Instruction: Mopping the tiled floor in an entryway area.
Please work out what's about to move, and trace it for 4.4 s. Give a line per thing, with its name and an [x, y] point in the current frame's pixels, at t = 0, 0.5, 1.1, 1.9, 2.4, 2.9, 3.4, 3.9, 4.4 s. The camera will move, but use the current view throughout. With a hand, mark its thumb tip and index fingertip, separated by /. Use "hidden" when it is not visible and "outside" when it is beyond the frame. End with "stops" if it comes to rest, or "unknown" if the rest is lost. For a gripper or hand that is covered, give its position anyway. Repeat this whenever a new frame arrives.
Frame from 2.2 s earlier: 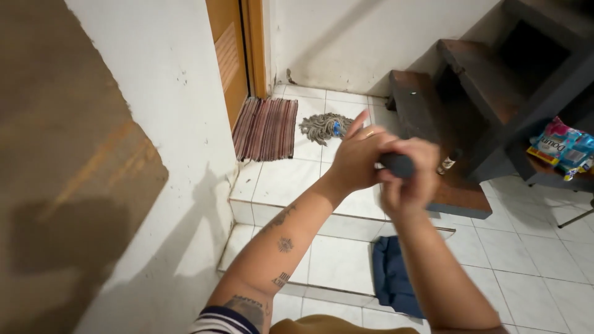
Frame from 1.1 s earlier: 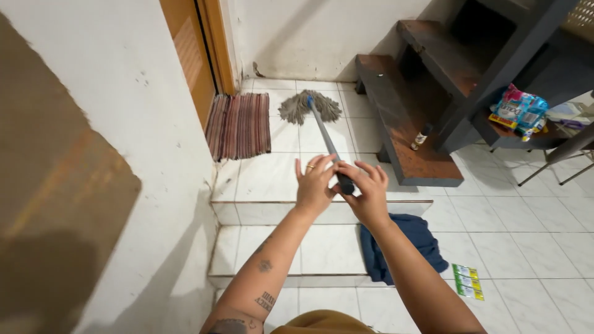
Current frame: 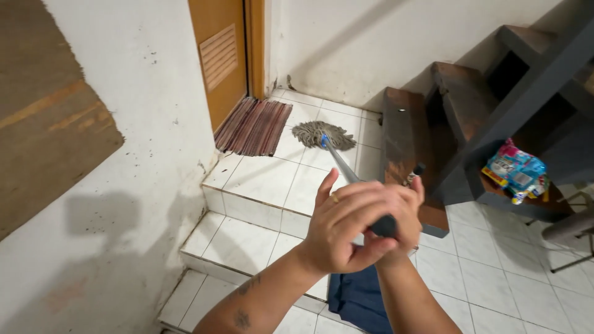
string mop with grey handle: [325, 141] [306, 110] [269, 96] [279, 99] [317, 132] [344, 118] [336, 120] [307, 94] [278, 97]
left hand: [392, 238]/[388, 196] [320, 202]/[320, 183] [275, 192]/[277, 174] [293, 167]/[290, 150] [371, 222]/[364, 199] [360, 201]/[356, 197] [369, 200]/[365, 184] [322, 200]/[318, 184] [255, 191]/[271, 175]
right hand: [357, 210]/[370, 190] [314, 189]/[317, 173] [276, 167]/[281, 156] [285, 149]/[285, 147] [365, 175]/[368, 188] [337, 195]/[340, 179] [352, 184]/[343, 172] [318, 171]/[317, 160] [264, 171]/[276, 157]

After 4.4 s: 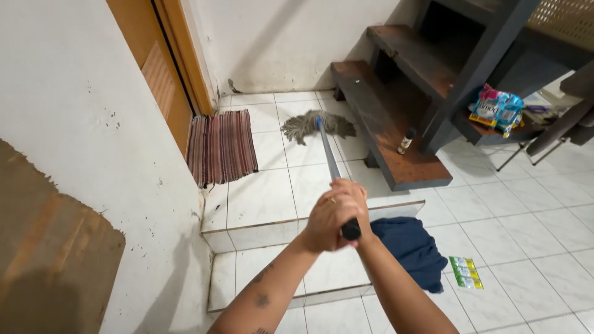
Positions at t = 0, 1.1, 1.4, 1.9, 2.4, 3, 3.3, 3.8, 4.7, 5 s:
string mop with grey handle: [319, 122] [376, 134] [444, 153] [426, 126] [410, 134] [349, 126] [318, 135] [319, 140] [468, 154] [486, 152]
left hand: [359, 241]/[360, 214] [447, 207]/[432, 178] outside/[577, 223] [481, 207]/[452, 173] [467, 218]/[453, 174] [397, 210]/[393, 178] [364, 222]/[363, 198] [375, 220]/[371, 189] [526, 198]/[515, 176] [521, 192]/[522, 185]
right hand: [329, 208]/[333, 187] [420, 204]/[406, 174] [487, 205]/[478, 185] [453, 191]/[460, 171] [483, 205]/[480, 178] [385, 206]/[400, 185] [349, 229]/[365, 206] [358, 225]/[375, 202] [521, 211]/[537, 186] [548, 218]/[568, 196]

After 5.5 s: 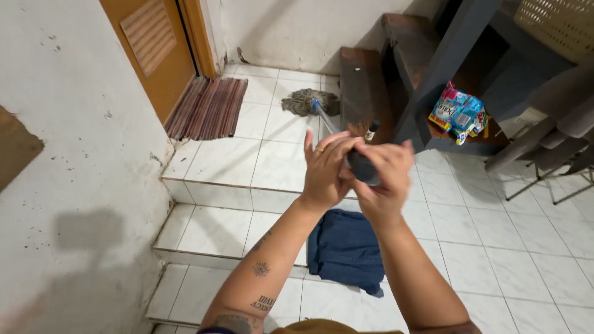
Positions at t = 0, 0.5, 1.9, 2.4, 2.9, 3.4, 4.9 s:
string mop with grey handle: [316, 105] [280, 76] [206, 80] [247, 87] [298, 84] [285, 110] [139, 64]
left hand: [360, 164]/[358, 139] [279, 163]/[279, 140] [215, 170]/[215, 158] [279, 159]/[273, 136] [319, 189]/[315, 168] [349, 221]/[338, 196] [171, 80]/[170, 54]
right hand: [341, 171]/[359, 149] [282, 164]/[285, 145] [224, 147]/[230, 139] [274, 156]/[278, 130] [314, 184]/[312, 161] [303, 174]/[306, 159] [186, 87]/[196, 70]

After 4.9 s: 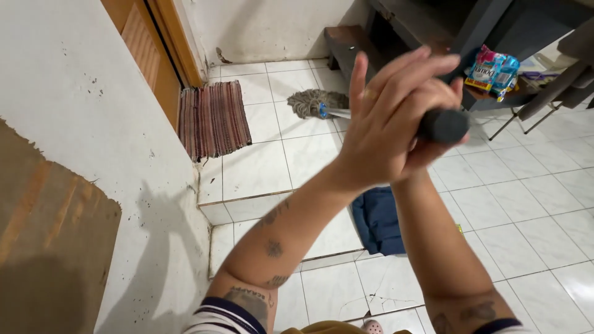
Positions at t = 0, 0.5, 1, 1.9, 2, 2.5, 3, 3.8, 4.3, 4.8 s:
string mop with grey handle: [323, 110] [351, 92] [384, 99] [477, 119] [469, 118] [351, 76] [328, 105] [359, 100] [385, 81] [461, 112]
left hand: [458, 128]/[440, 99] [366, 105]/[358, 82] outside outside/[576, 101] outside/[568, 113] [385, 155]/[385, 132] [411, 171]/[399, 143] [467, 161]/[460, 142] [429, 152]/[423, 137] [550, 174]/[536, 157]
right hand: [369, 124]/[377, 102] [356, 101]/[360, 85] unknown

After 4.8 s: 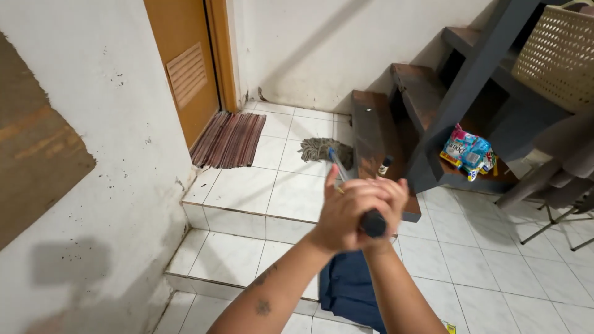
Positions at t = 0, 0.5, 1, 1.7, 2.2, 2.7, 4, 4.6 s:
string mop with grey handle: [332, 154] [317, 140] [272, 126] [213, 119] [294, 115] [324, 139] [291, 109] [255, 106]
left hand: [390, 227]/[384, 209] [358, 197]/[351, 174] [285, 180]/[282, 159] [232, 183]/[236, 162] [312, 200]/[309, 185] [389, 237]/[379, 212] [298, 208]/[300, 185] [209, 178]/[231, 165]
right hand: [367, 199]/[368, 194] [343, 196]/[349, 181] [279, 173]/[285, 163] [241, 168]/[255, 164] [312, 199]/[312, 186] [372, 206]/[366, 208] [294, 178]/[299, 170] [243, 165]/[248, 154]

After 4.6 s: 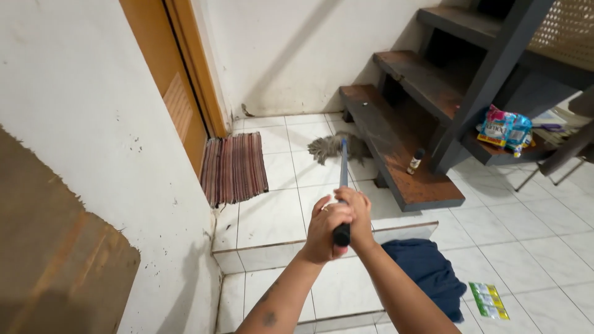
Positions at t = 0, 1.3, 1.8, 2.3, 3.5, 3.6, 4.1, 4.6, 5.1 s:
string mop with grey handle: [344, 144] [443, 141] [460, 132] [480, 139] [367, 155] [361, 158] [326, 150] [323, 151] [346, 147]
left hand: [345, 252]/[349, 223] [570, 243]/[536, 209] [538, 244]/[510, 210] [576, 245]/[553, 211] [431, 273]/[419, 235] [453, 287]/[440, 248] [396, 282]/[388, 249] [391, 276]/[382, 233] [442, 268]/[421, 225]
right hand: [334, 210]/[335, 196] [512, 213]/[510, 205] [481, 205]/[471, 196] [505, 202]/[496, 189] [416, 260]/[390, 232] [439, 281]/[405, 242] [361, 239]/[357, 211] [365, 256]/[346, 228] [417, 267]/[385, 230]

